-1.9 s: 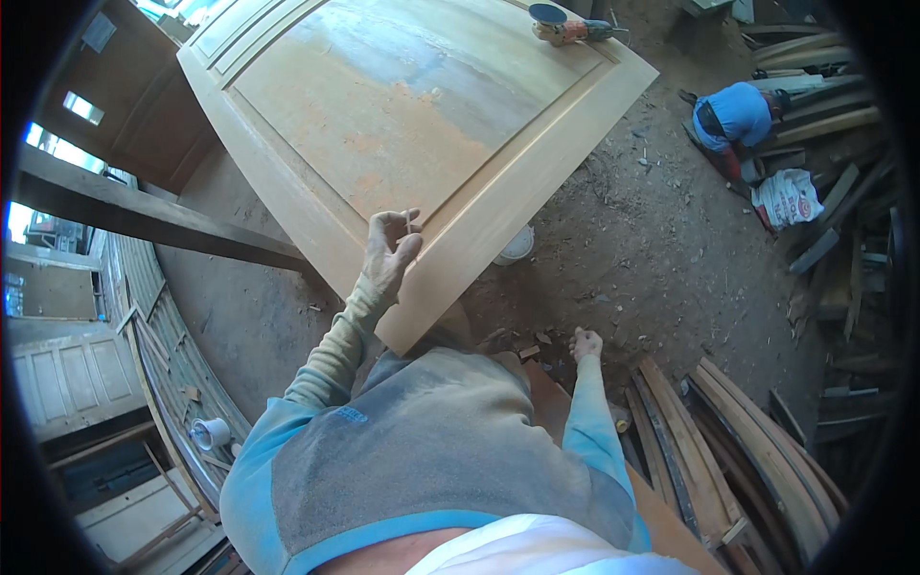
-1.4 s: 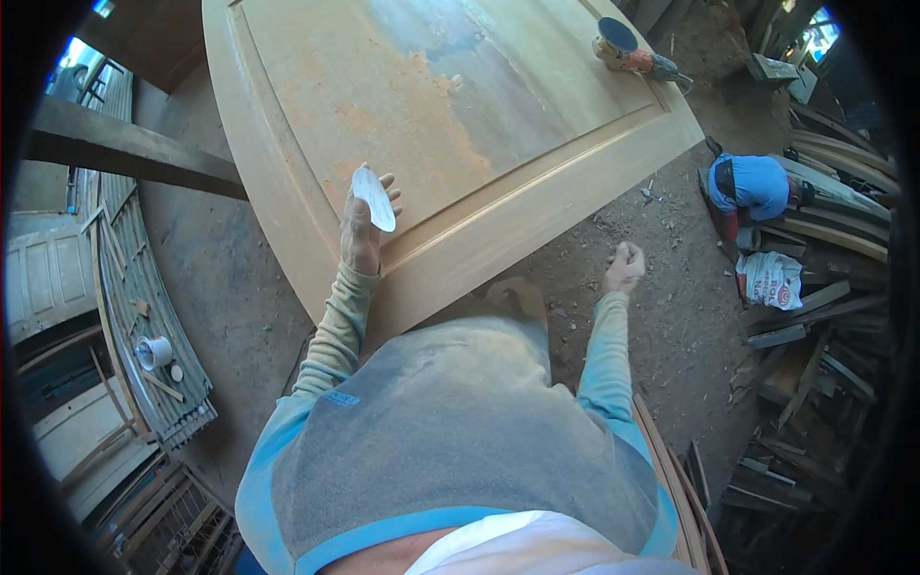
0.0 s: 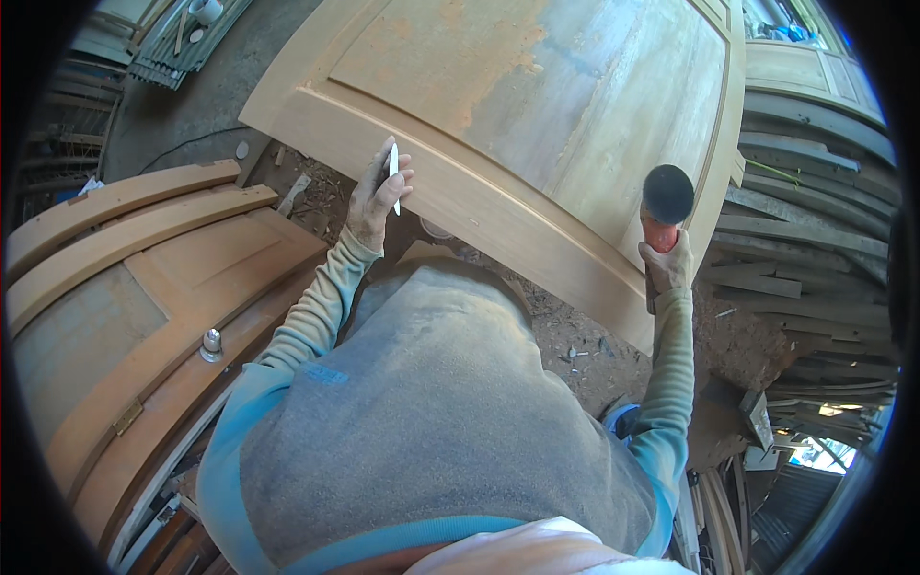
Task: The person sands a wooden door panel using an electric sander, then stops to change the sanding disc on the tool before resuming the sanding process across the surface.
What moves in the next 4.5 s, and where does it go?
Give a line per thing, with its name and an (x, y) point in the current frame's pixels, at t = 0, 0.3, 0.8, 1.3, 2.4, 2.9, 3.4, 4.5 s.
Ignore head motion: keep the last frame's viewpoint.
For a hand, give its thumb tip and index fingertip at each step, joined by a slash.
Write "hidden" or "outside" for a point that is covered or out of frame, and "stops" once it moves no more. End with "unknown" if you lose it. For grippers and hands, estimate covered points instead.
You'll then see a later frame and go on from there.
red and grey electric sander: (661, 233) (682, 295) (623, 336) (686, 366) (588, 355) (563, 337) (559, 332) (538, 313)
white round sanding disc: (394, 175) (368, 190) (445, 223) (463, 280) (523, 247) (512, 246) (512, 247) hidden
left hand: (391, 173)/(389, 143) (369, 193)/(366, 155) (448, 246)/(448, 191) (464, 285)/(460, 230) (494, 223)/(552, 211) (493, 226)/(552, 226) (494, 228)/(551, 230) (470, 180)/(534, 194)
right hand: (648, 246)/(671, 233) (664, 298)/(678, 283) (626, 344)/(616, 306) (689, 359)/(652, 291) (553, 355)/(588, 322) (538, 346)/(576, 311) (536, 341)/(574, 306) (516, 340)/(546, 285)

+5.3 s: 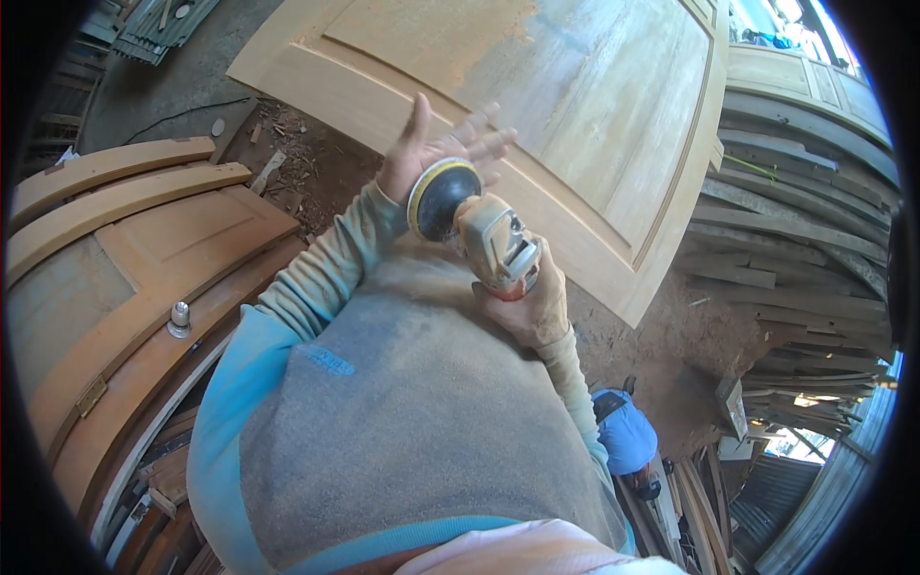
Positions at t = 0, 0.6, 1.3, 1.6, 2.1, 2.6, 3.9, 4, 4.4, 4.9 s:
red and grey electric sander: (493, 244) (487, 206) (444, 189) (459, 176) (470, 138) (575, 148) (542, 142) (537, 140) (523, 133) (421, 72)
left hand: (410, 96)/(491, 110) (349, 60)/(435, 64) (318, 50)/(410, 47) (328, 72)/(411, 68) (337, 41)/(423, 29) (553, 244)/(557, 217) (562, 172)/(558, 171) (554, 166)/(556, 160) (533, 158)/(541, 156) (421, 91)/(437, 106)
right hand: (479, 290)/(509, 234) (465, 256)/(502, 212) (432, 235)/(464, 188) (434, 219)/(467, 180) (446, 185)/(479, 140) (612, 171)/(582, 142) (524, 166)/(543, 156) (518, 163)/(537, 152) (501, 150)/(526, 144) (395, 91)/(450, 83)

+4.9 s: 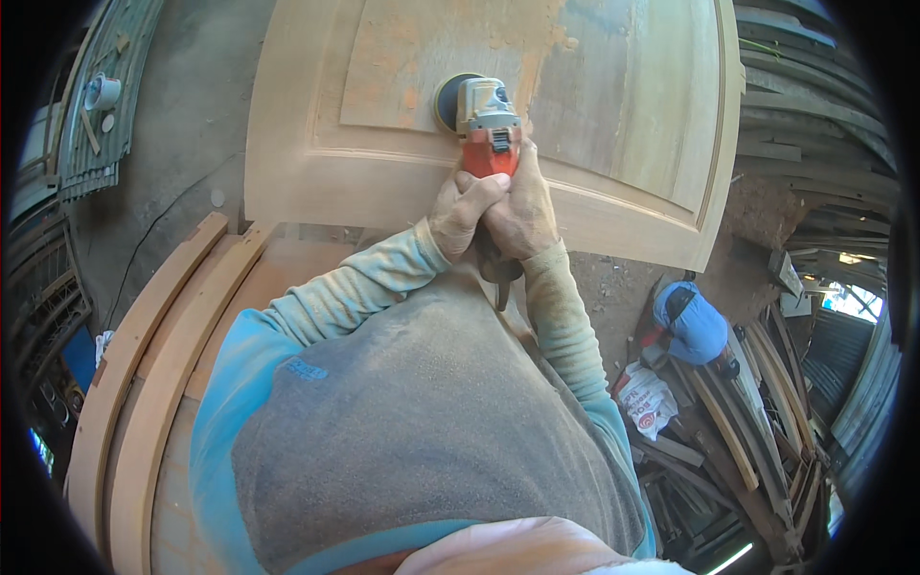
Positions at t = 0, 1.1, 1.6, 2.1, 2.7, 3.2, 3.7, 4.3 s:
red and grey electric sander: (489, 141) (452, 144) (446, 118) (417, 108) (416, 66) outside (454, 54) outside
left hand: (509, 178)/(525, 182) (473, 183)/(497, 188) (452, 160)/(475, 155) (448, 142)/(454, 113) (448, 79)/(445, 50) (487, 1)/outside (489, 68)/(488, 41) outside
right hand: (474, 177)/(517, 135) (449, 180)/(481, 148) (419, 163)/(453, 127) (413, 154)/(442, 111) (426, 94)/(440, 59) (456, 12)/outside (468, 76)/(483, 49) outside

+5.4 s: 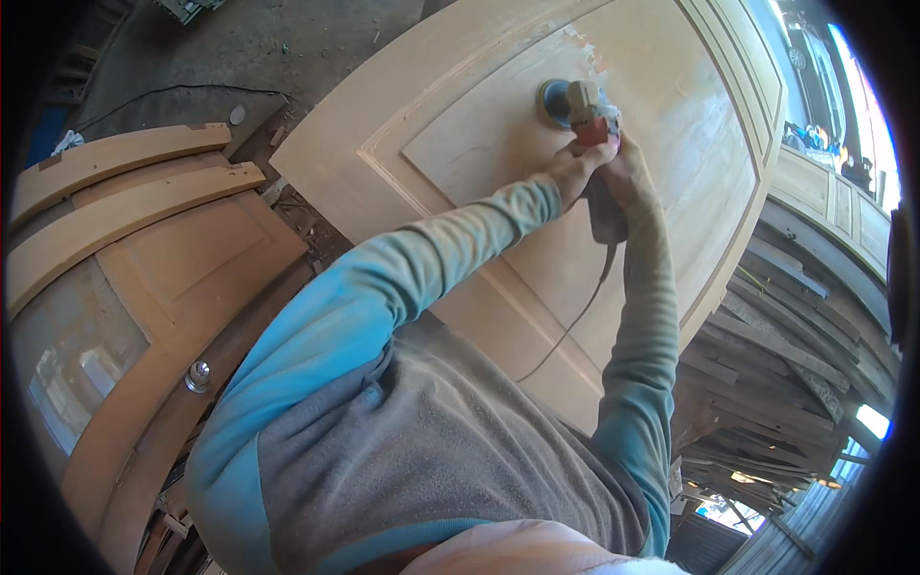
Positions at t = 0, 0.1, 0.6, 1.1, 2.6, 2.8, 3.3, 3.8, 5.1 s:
red and grey electric sander: (592, 126) (584, 125) (594, 151) (566, 203) (643, 165) (606, 225) (616, 225) (590, 257) (639, 251)
left hand: (606, 156)/(608, 145) (608, 145)/(610, 138) (611, 178)/(614, 174) (579, 235)/(584, 220) (660, 189)/(654, 193) (629, 241)/(630, 220) (627, 254)/(623, 241) (608, 284)/(616, 264) (652, 276)/(652, 266)
right hand: (582, 144)/(582, 137) (582, 139)/(587, 126) (587, 168)/(587, 152) (550, 235)/(566, 215) (635, 184)/(633, 172) (607, 226)/(610, 203) (606, 244)/(610, 225) (584, 274)/(589, 252) (631, 268)/(628, 250)

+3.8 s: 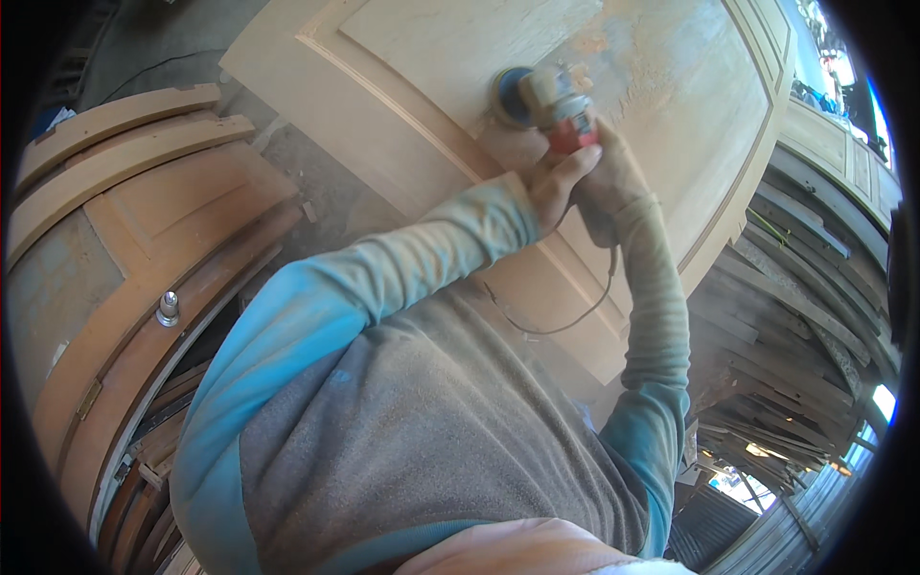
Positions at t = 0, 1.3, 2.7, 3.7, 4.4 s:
red and grey electric sander: (566, 124) (631, 128) (621, 139) (602, 82) (640, 63)
left hand: (589, 147)/(602, 136) (651, 153)/(653, 152) (641, 165)/(643, 160) (633, 101)/(629, 99) (660, 74)/(651, 79)
right hand: (560, 142)/(566, 123) (624, 147)/(620, 132) (617, 148)/(611, 137) (603, 99)/(603, 77) (633, 73)/(631, 67)

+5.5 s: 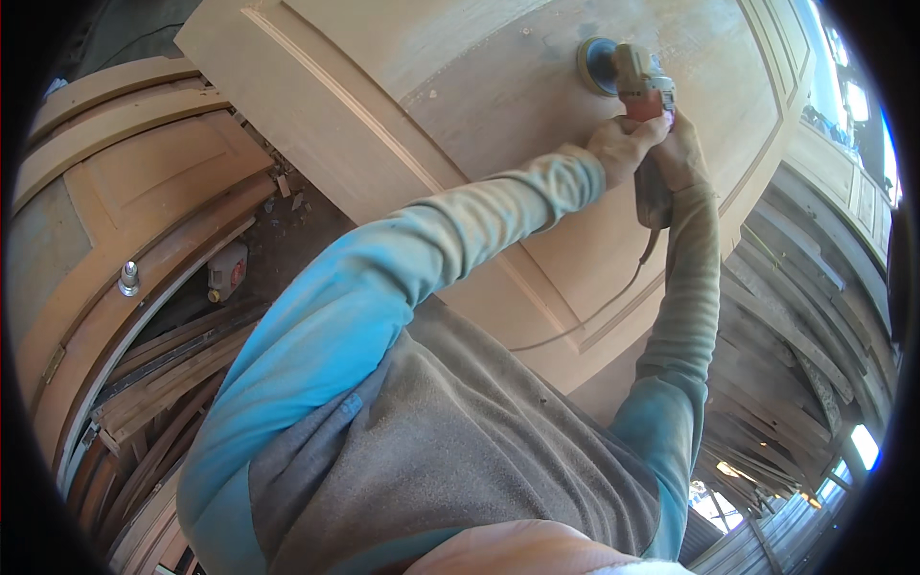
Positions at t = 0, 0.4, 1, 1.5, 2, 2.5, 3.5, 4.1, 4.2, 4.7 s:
red and grey electric sander: (645, 98) (608, 170) (682, 128) (639, 181) (583, 228) (617, 202) (615, 260) (706, 302) (723, 318) (720, 368)
left hand: (658, 128)/(657, 136) (626, 198)/(631, 199) (699, 151)/(684, 153) (660, 212)/(668, 208) (610, 255)/(621, 232) (636, 237)/(639, 225) (629, 291)/(634, 268) (618, 369)/(616, 326) (584, 390)/(586, 354) (511, 344)/(514, 330)
right hand: (632, 111)/(635, 100) (600, 181)/(607, 158) (671, 137)/(670, 130) (630, 196)/(636, 173) (578, 242)/(586, 206) (601, 226)/(607, 193) (605, 281)/(615, 247) (688, 320)/(700, 285) (708, 334)/(721, 299) (705, 383)/(716, 352)

